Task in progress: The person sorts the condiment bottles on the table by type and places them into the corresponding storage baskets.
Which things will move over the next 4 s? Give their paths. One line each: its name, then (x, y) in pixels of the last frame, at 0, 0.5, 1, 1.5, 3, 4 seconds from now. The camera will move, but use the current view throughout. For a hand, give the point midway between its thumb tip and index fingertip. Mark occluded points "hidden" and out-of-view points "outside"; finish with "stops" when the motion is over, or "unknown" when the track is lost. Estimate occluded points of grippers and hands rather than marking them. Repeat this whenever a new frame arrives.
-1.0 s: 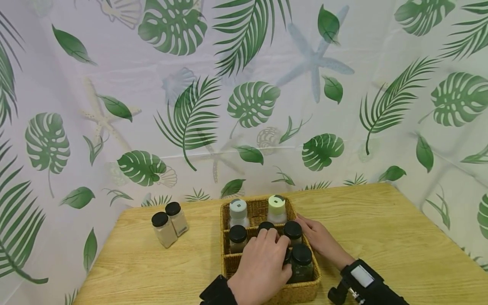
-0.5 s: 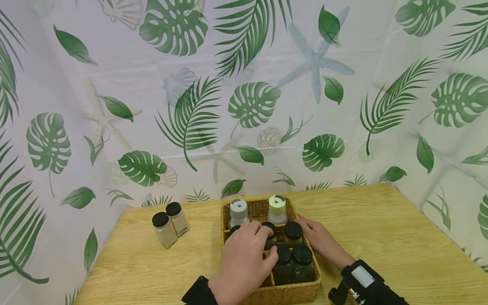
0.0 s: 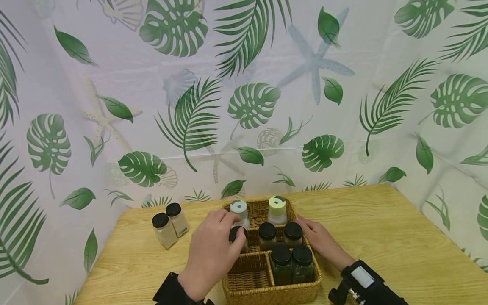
left hand: (250, 219) (225, 211) (207, 208) (199, 207) (191, 206) (190, 205)

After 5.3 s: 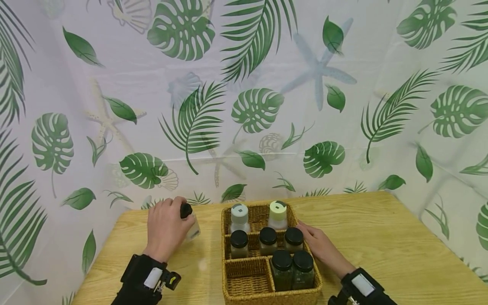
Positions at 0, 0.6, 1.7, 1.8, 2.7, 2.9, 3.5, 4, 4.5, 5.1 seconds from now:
black-lidded labeled jar of beige powder: (189, 221) (201, 224) (224, 235) (225, 235) (241, 247) (247, 253) (260, 265) (262, 270) (263, 273) (262, 278)
left hand: (199, 204) (211, 206) (232, 214) (234, 214) (251, 226) (258, 230) (269, 243) (275, 247) (275, 254) (275, 263)

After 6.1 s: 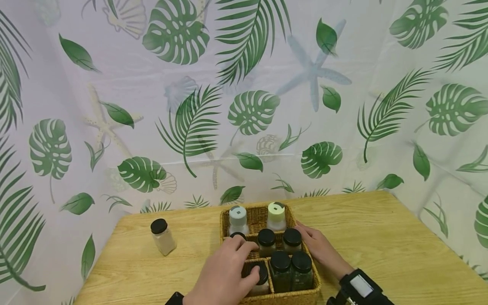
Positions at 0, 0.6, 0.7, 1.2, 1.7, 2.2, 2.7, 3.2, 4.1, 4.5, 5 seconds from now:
black-lidded jar of beige powder: (163, 237) (163, 237) (163, 237) hidden hidden hidden hidden (167, 235) (174, 234) (183, 233) (191, 235)
left hand: (265, 249) (223, 218) (216, 215) (201, 214) (190, 214) (185, 216) (181, 218) (182, 218) (188, 215) (195, 213) (205, 213)

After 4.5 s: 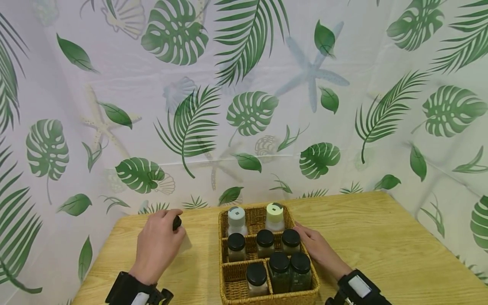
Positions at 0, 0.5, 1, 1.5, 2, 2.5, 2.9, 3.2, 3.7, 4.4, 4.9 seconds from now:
black-lidded jar of beige powder: (181, 234) (190, 235) (196, 239) (203, 243) (214, 249) (225, 254) (233, 262) (237, 268) (237, 275) stops
left hand: (194, 213) (203, 213) (210, 216) (217, 220) (228, 226) (238, 234) (244, 242) (248, 247) (250, 255) (251, 263) (251, 266)

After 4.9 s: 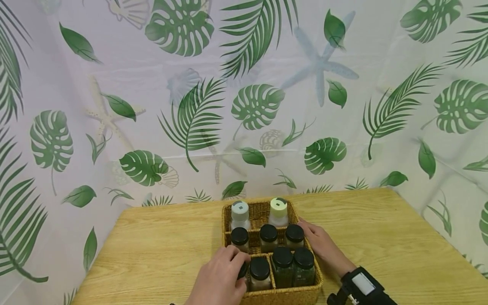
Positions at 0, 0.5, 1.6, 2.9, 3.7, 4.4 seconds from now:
black-lidded jar of beige powder: (242, 274) (242, 275) (237, 260) stops
wicker basket with compartments: (272, 252) (272, 252) (272, 252) (267, 234) (265, 224) (266, 223)
left hand: (255, 261) (256, 255) (234, 229) (234, 212) (235, 210) (234, 208)

